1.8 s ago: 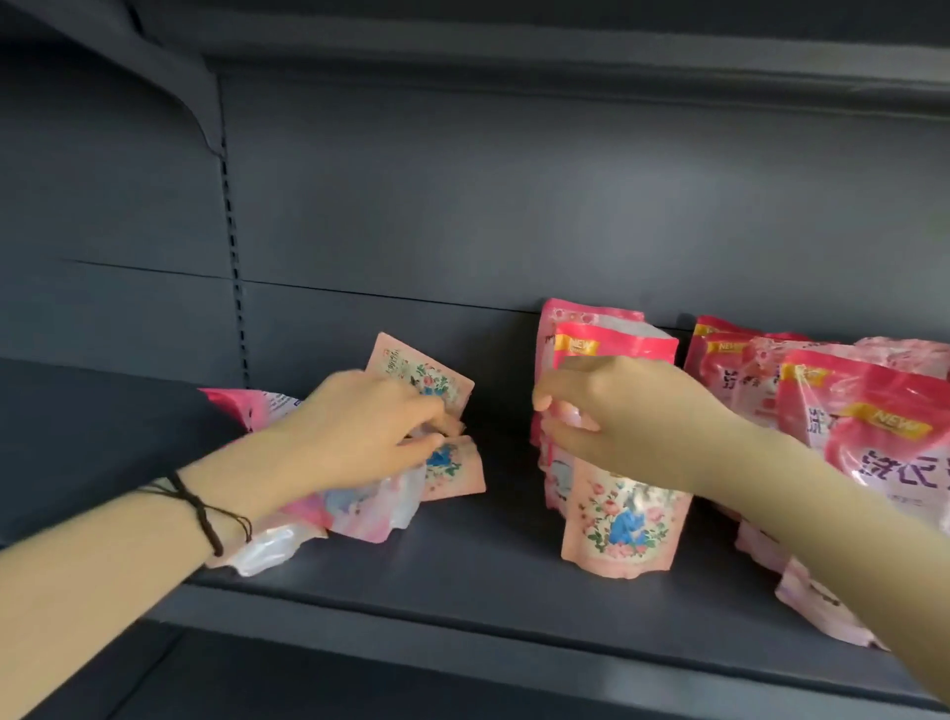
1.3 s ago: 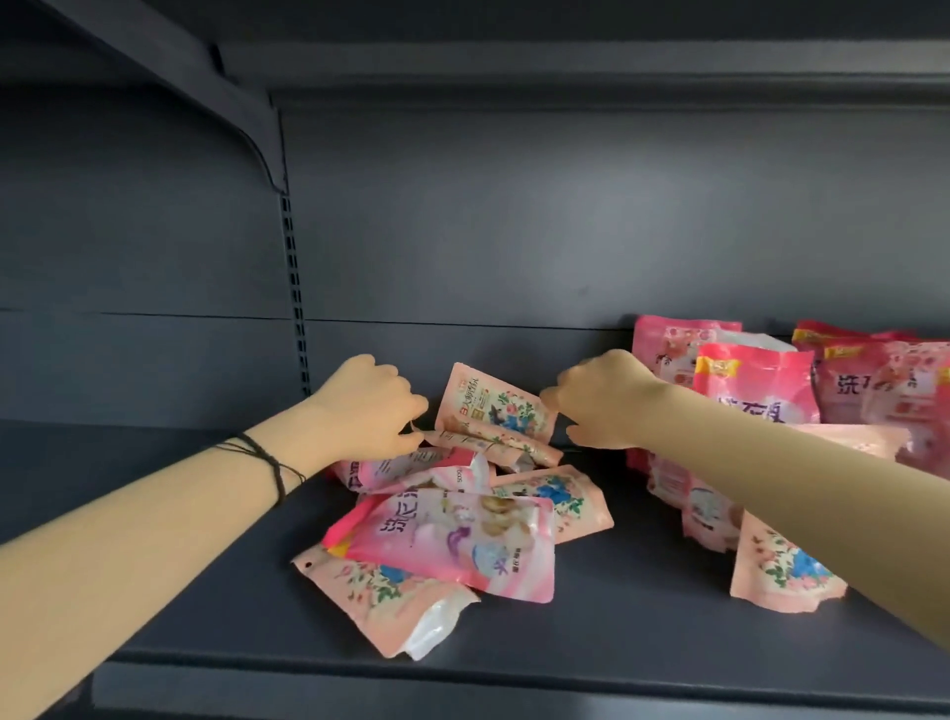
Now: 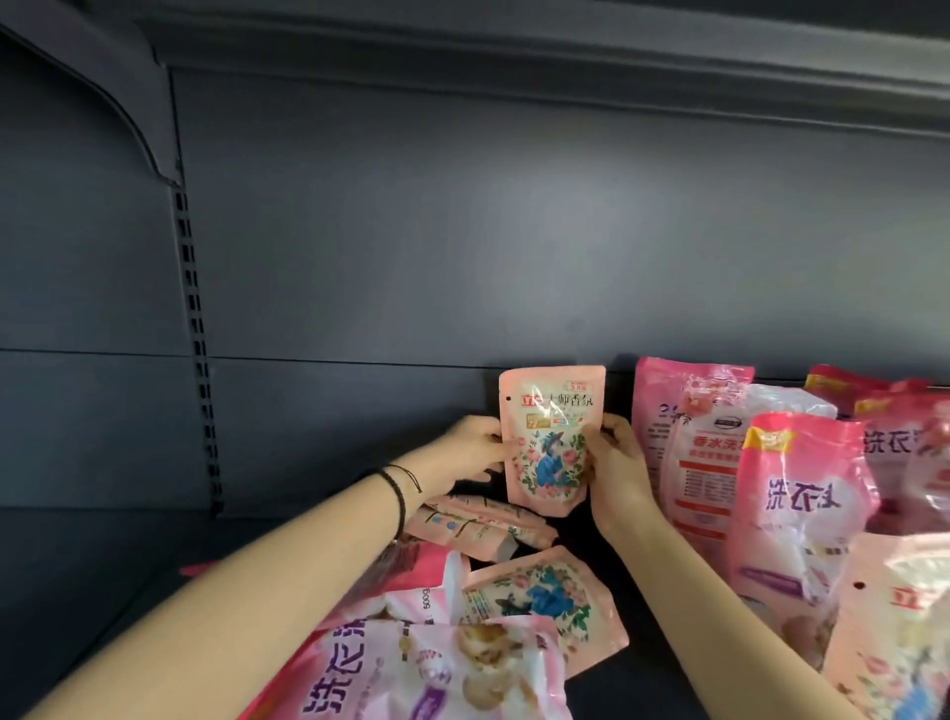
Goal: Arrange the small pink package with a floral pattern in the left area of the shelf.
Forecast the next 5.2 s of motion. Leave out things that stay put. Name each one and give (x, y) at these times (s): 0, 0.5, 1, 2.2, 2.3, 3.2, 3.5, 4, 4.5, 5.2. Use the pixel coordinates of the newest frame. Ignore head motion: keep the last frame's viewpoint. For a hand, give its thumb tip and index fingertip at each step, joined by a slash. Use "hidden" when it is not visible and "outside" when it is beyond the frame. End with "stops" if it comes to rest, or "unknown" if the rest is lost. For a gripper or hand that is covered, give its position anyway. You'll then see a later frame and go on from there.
small pink floral pouch: (551, 438) (503, 458) (488, 479) (499, 443) stops
small pink floral pouch: (497, 515) (497, 515) (497, 515) (497, 515) (497, 515) (503, 470) (544, 487) (527, 479) stops
small pink floral pouch: (460, 533) (460, 533) (460, 533) (460, 533) (460, 533) (460, 533) (460, 533) (460, 533) (460, 533) (427, 499)
left hand: (517, 447)/(520, 441) (458, 462)/(471, 466) (450, 488)/(467, 493) (386, 501)/(397, 475) (370, 508)/(382, 480) (470, 468)/(477, 458) (507, 482)/(507, 478) (463, 487)/(460, 476) (309, 536)/(328, 499) (377, 509)/(364, 503)
right hand: (585, 430)/(579, 421) (535, 458)/(523, 458) (531, 469)/(516, 467) (497, 473)/(484, 446) (457, 502)/(460, 471) (549, 431)/(529, 430) (593, 460)/(579, 449) (562, 441)/(551, 417) (386, 542)/(393, 506) (475, 454)/(465, 469)

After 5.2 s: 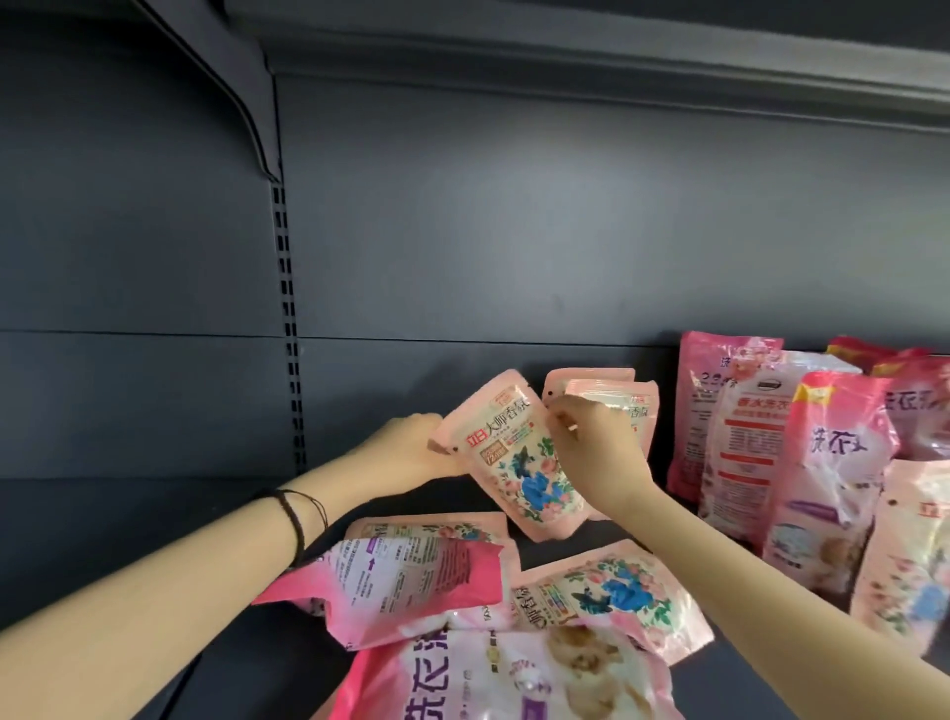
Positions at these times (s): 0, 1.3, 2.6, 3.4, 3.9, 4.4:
small pink floral pouch: (515, 456) (611, 448) stops
large bright pink detergent pouch: (401, 588) (401, 588) (613, 455) (677, 478) (705, 454) (705, 454)
left hand: (479, 463)/(463, 460) (497, 573)/(471, 535) (558, 378)/(529, 330) (641, 438)/(640, 447) (615, 501)/(613, 488) (430, 649)/(426, 606)
right hand: (559, 415)/(548, 429) (612, 548)/(572, 510) (659, 424)/(655, 456) (710, 454)/(710, 477) (710, 528)/(671, 496) (530, 617)/(494, 586)

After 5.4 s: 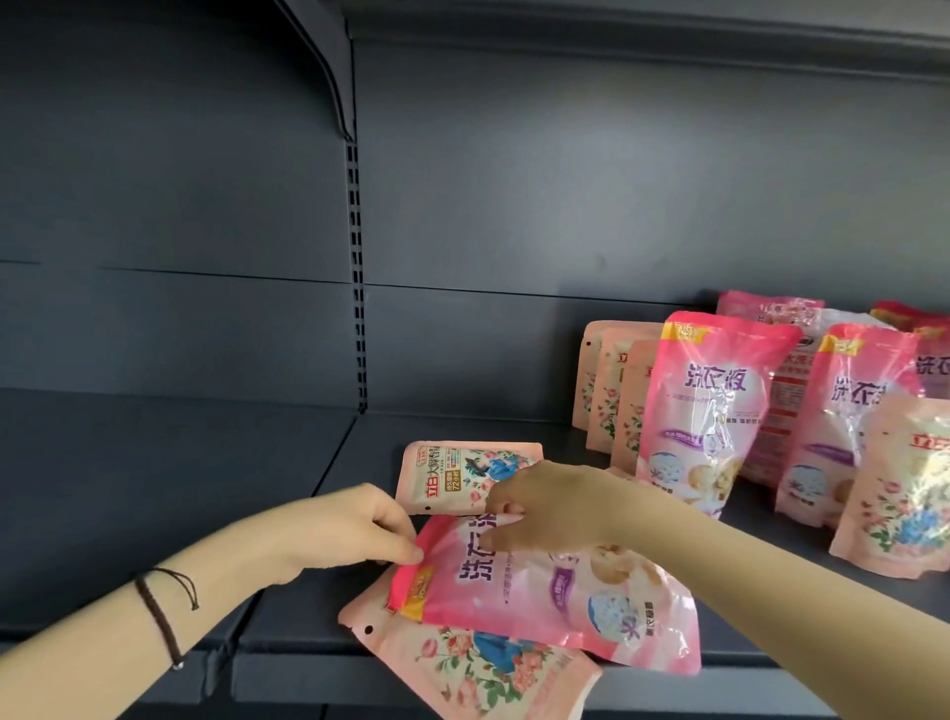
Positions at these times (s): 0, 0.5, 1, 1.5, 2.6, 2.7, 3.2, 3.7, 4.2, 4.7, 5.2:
large bright pink detergent pouch: (549, 591) (557, 562) (584, 504) (649, 477) (771, 468) (765, 469) (740, 454) (727, 454) (744, 454) (746, 444) (746, 444)
left hand: (431, 554)/(424, 572) (459, 459)/(463, 480) (524, 362)/(528, 378) (599, 401)/(590, 380) (758, 520)/(727, 453) (762, 520)/(721, 435) (732, 496)/(701, 416) (735, 515)/(690, 453) (738, 520)/(695, 470) (601, 483)/(593, 470) (450, 478)/(438, 459)
right hand: (478, 533)/(485, 511) (500, 488)/(511, 463) (583, 400)/(559, 428) (700, 389)/(680, 407) (795, 522)/(776, 474) (772, 520)/(773, 465) (750, 496)/(752, 454) (742, 496)/(742, 456) (773, 499)/(779, 529) (713, 543)/(706, 540) (543, 441)/(541, 428)

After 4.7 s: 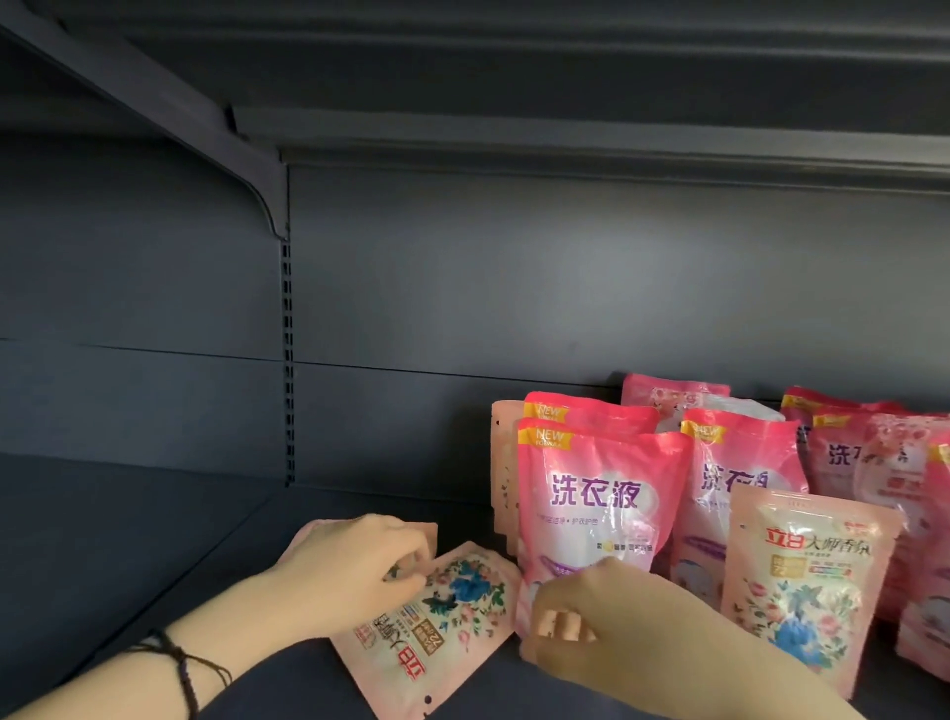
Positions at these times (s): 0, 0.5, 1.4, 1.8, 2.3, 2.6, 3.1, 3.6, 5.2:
small pink floral pouch: (364, 542) (368, 562) (358, 463) (378, 481) (376, 423) (464, 454) (592, 570) stops
left hand: (441, 569)/(447, 554) (307, 557)/(311, 536) (315, 473)/(325, 467) (326, 443)/(334, 441) (304, 365)/(331, 374) (390, 374)/(421, 387) (539, 495)/(561, 508) (556, 508)/(570, 505) (449, 583)/(455, 573)
right hand: (517, 642)/(530, 640) (407, 521)/(416, 507) (366, 435)/(352, 442) (376, 482)/(368, 476) (385, 413)/(374, 418) (479, 454)/(462, 459) (630, 577)/(617, 594) (582, 614)/(614, 570) outside

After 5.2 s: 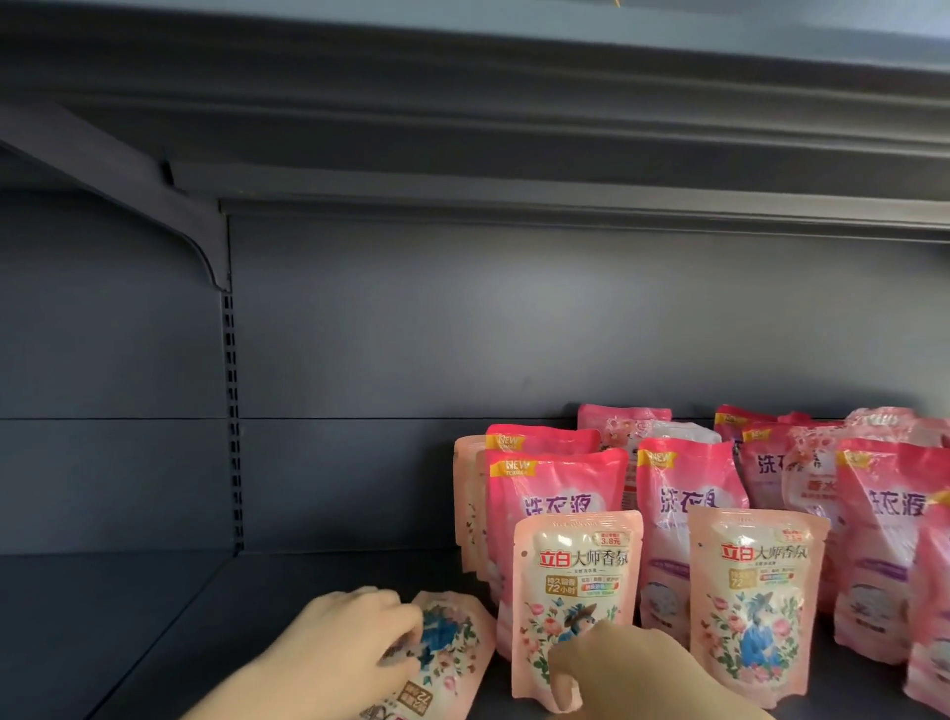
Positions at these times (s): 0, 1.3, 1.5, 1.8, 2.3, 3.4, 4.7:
small pink floral pouch: (433, 656) (352, 583) (348, 532) (339, 504) (433, 560) (568, 637) (581, 639)
left hand: (433, 645)/(437, 631) (282, 520)/(296, 540) (255, 488)/(275, 500) (296, 488)/(308, 480) (386, 507)/(413, 518) (530, 603)/(531, 600) (537, 599)/(517, 596)
right hand: outside (356, 538)/(357, 549) (371, 499)/(365, 511) (378, 484)/(366, 488) (484, 541)/(465, 548) (632, 645)/(635, 637) (632, 628)/(666, 654)

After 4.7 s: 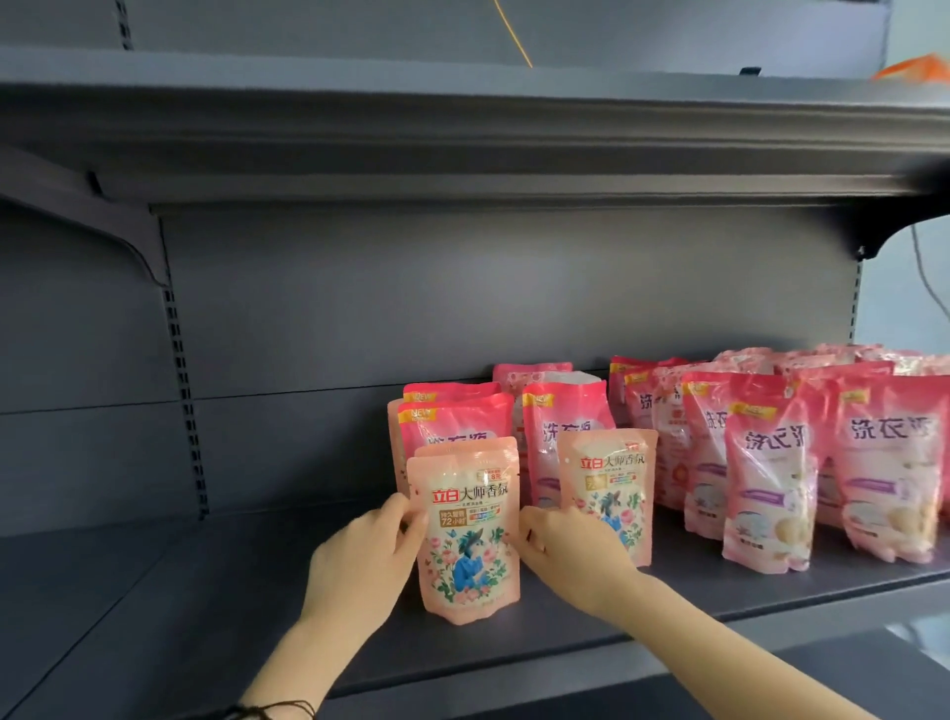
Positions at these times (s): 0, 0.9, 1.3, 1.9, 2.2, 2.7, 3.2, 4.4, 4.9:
small pink floral pouch: (466, 534) (482, 528) (482, 528) (482, 528) (482, 528) (482, 528) (482, 528) (370, 547) (312, 568)
left hand: (427, 506)/(418, 509) (765, 570)/(707, 540) (784, 395)/(737, 387) (728, 380)/(744, 428) (704, 380)/(717, 429) (734, 428)/(724, 443) (616, 568)/(577, 555) (320, 540)/(329, 542) (259, 572)/(265, 586)
right hand: (508, 525)/(534, 542) (820, 551)/(805, 539) (854, 419)/(837, 401) (807, 416)/(813, 450) (793, 421)/(759, 438) (799, 456)/(814, 476) (700, 530)/(702, 517) (420, 541)/(408, 555) (370, 551)/(350, 562)

